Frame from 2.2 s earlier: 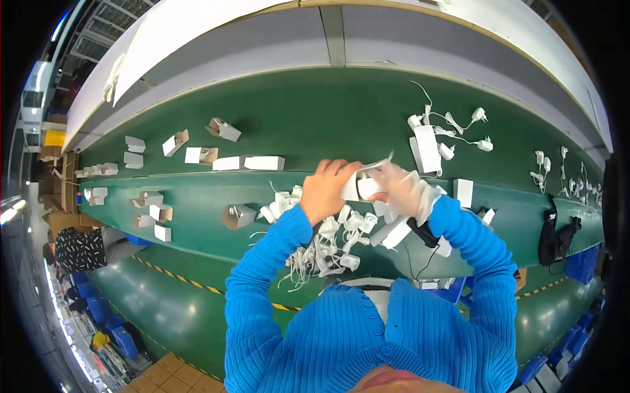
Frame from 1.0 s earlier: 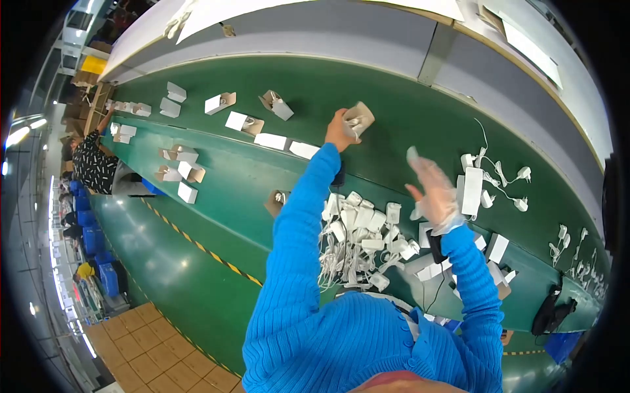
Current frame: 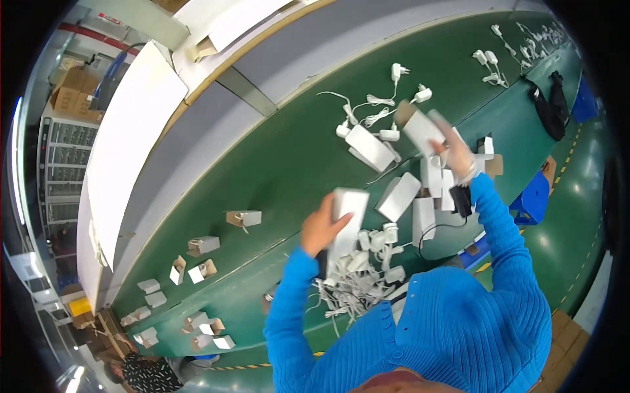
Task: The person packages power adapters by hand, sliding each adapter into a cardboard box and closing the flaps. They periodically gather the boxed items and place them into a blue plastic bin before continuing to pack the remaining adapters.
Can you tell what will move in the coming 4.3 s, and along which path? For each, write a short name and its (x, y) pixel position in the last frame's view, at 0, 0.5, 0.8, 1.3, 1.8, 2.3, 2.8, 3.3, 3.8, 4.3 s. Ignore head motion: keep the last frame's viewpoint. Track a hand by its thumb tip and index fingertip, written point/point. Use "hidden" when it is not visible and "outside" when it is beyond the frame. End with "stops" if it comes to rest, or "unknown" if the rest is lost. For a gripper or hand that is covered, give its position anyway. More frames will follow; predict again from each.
white cardboard box: (348, 218) (427, 207) (437, 209) (445, 221) stops
white cardboard box: (421, 130) (457, 141) (466, 137) stops
white power adapter: (390, 135) (390, 135) (386, 133) (415, 144) (468, 218) (430, 233) (465, 171) (473, 208) hidden hidden
white cardboard box: (370, 148) (370, 148) (370, 148) (370, 148) (370, 148) (370, 148) (340, 160) (374, 214) (412, 208) (380, 184)
left hand: (349, 215)/(333, 194) (426, 207)/(401, 192) (431, 214)/(412, 201) (390, 203)/(404, 193) (427, 212)/(441, 209) (408, 222)/(415, 204) (362, 162)/(335, 176) (378, 250)/(369, 188) (418, 234)/(399, 193) (388, 201)/(371, 171)
right hand: (431, 140)/(434, 115) (469, 130)/(478, 110) (386, 142)/(384, 129) (427, 146)/(413, 133) (479, 227)/(462, 207) (433, 247)/(422, 225) (472, 168)/(453, 165) (493, 189)/(459, 207) (439, 215)/(423, 208) (405, 181)/(388, 168)

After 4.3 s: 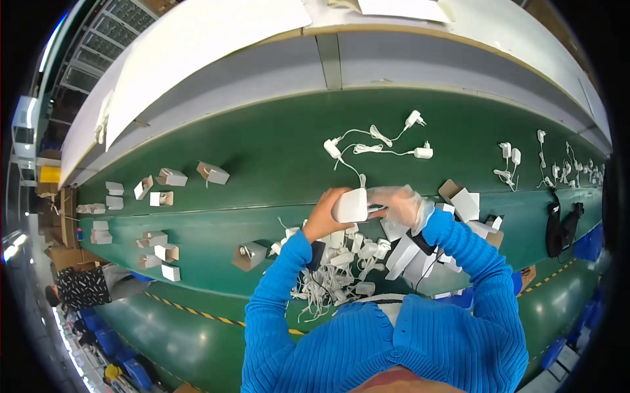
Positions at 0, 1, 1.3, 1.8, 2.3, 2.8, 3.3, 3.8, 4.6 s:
white power adapter: hidden (397, 269) (408, 273) (390, 243) (282, 176) hidden hidden hidden hidden
white cardboard box: (351, 206) (383, 254) (388, 259) (386, 248) (283, 179) (305, 183) stops
white power adapter: (332, 148) (332, 148) (332, 148) (332, 148) (332, 148) (332, 148) (345, 140) (408, 168) (517, 255)
left hand: (351, 223)/(350, 191) (391, 275)/(389, 235) (395, 275)/(387, 235) (394, 261)/(385, 224) (297, 182)/(277, 165) (449, 227)/(447, 221) (343, 139)/(329, 143) (382, 165)/(379, 150) (448, 265)/(448, 271)
right hand: (373, 215)/(364, 197) (417, 267)/(415, 244) (414, 281)/(416, 259) (417, 256)/(412, 236) (483, 159)/(434, 144) (469, 178)/(434, 161) (458, 160)/(453, 174) (417, 208)/(426, 185) (481, 231)/(473, 220)

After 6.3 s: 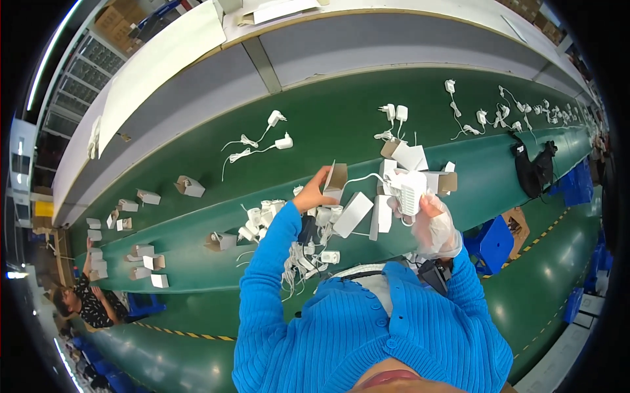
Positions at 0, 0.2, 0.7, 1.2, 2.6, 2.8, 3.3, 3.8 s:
white power adapter: (411, 189) (366, 199) hidden hidden hidden hidden hidden hidden
white cardboard box: (335, 182) (337, 192) (326, 183) (320, 134) (286, 137) (286, 137) (291, 127) (307, 128)
white power adapter: (276, 118) (276, 118) (276, 118) (276, 118) (253, 184) (302, 213) hidden hidden
white power adapter: (283, 142) (283, 142) (283, 142) (283, 142) (263, 207) (315, 224) hidden hidden
white power adapter: (402, 113) (402, 113) (402, 113) (402, 113) (402, 113) (402, 113) (402, 113) (366, 111)
left hand: (338, 202)/(336, 170) (341, 217)/(344, 177) (333, 205)/(324, 165) (333, 152)/(320, 122) (277, 208)/(247, 182) (325, 221)/(300, 202) (320, 240)/(296, 225) (301, 194)/(283, 178)
right hand: (428, 191)/(399, 176) (375, 204)/(365, 181) (344, 189)/(331, 186) (330, 141)/(320, 127) (377, 139)/(378, 117) (324, 155)/(312, 124) (301, 148)/(303, 124) (352, 134)/(358, 112)

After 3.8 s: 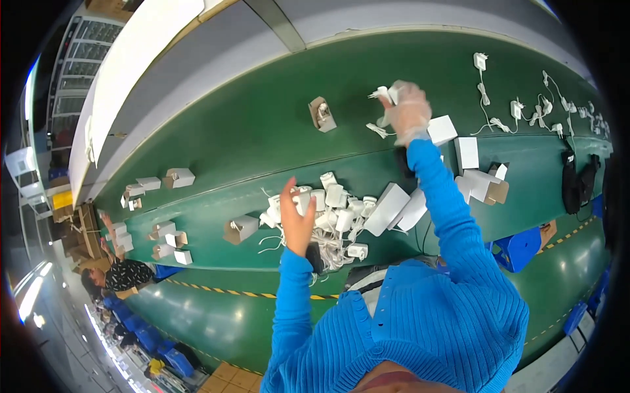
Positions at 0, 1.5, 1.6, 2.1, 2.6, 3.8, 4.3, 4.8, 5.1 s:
white cardboard box: (387, 208) (401, 197) (404, 193) (404, 193) (415, 220) (302, 139) stops
white power adapter: (398, 94) (450, 231) (453, 231) (466, 243) (452, 230) hidden hidden hidden hidden
white power adapter: (382, 95) (382, 95) (382, 95) (382, 95) (382, 95) (346, 99) (441, 180) (466, 204) (505, 193)
left hand: (313, 196)/(293, 176) (392, 216)/(392, 186) (398, 211)/(395, 177) (392, 175)/(419, 172) (401, 237)/(407, 190) (315, 172)/(296, 159) (370, 134)/(401, 131) (450, 149)/(453, 156) (428, 133)/(432, 120)
right hand: (379, 114)/(388, 88) (455, 243)/(451, 228) (461, 242)/(452, 230) (482, 253)/(467, 244) (469, 242)/(452, 232) (352, 109)/(357, 89) (433, 195)/(425, 167) (438, 218)/(441, 181) (488, 203)/(486, 183)

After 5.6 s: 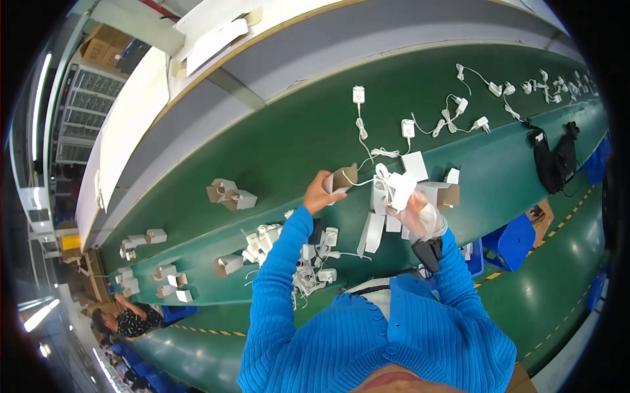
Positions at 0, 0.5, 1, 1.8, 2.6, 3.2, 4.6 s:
white cardboard box: (341, 181) (352, 205) (341, 203) (282, 174) stops
white power adapter: (402, 190) (362, 209) (345, 206) hidden hidden hidden hidden
white power adapter: (358, 95) (358, 95) (358, 95) (361, 94) (397, 236) (444, 260) hidden
white cardboard box: (369, 196) (369, 196) (369, 196) (369, 196) (369, 196) (385, 195) (349, 212)
left hand: (343, 195)/(334, 175) (363, 217)/(351, 192) (358, 223)/(345, 195) (302, 192)/(274, 178) (387, 201)/(393, 193) (383, 183)/(407, 182) (365, 241)/(359, 200)
right hand: (410, 194)/(390, 182) (371, 214)/(365, 199) (365, 206)/(359, 199) (356, 115)/(365, 101) (396, 237)/(394, 224) (449, 252)/(434, 244) (367, 218)/(359, 205)

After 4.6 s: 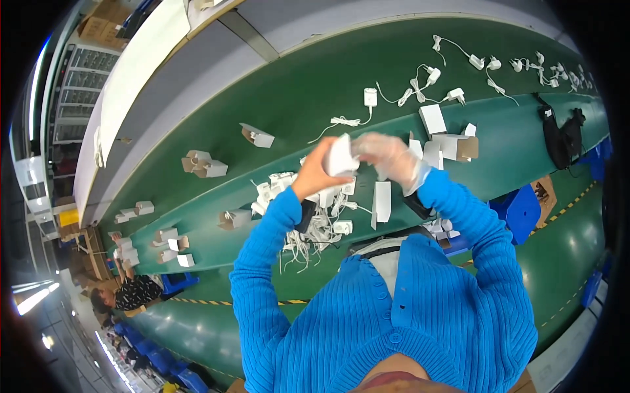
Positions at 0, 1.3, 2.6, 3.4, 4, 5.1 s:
white cardboard box: (341, 157) (293, 107) (293, 107) (293, 107) (293, 107) hidden
white power adapter: (370, 97) (402, 136) (463, 209) hidden hidden hidden
white cardboard box: (382, 202) (382, 202) (407, 189) (417, 212) (409, 215) (333, 99)
left hand: (359, 187)/(351, 143) (338, 130)/(354, 125) (392, 195)/(407, 173) (419, 224)/(422, 196) (416, 229)/(422, 202) (339, 92)/(313, 73)
right hand: (361, 160)/(351, 144) (402, 145)/(389, 135) (470, 209)/(450, 207) (426, 214)/(424, 208) (422, 220)/(418, 212) (458, 283)/(463, 276)

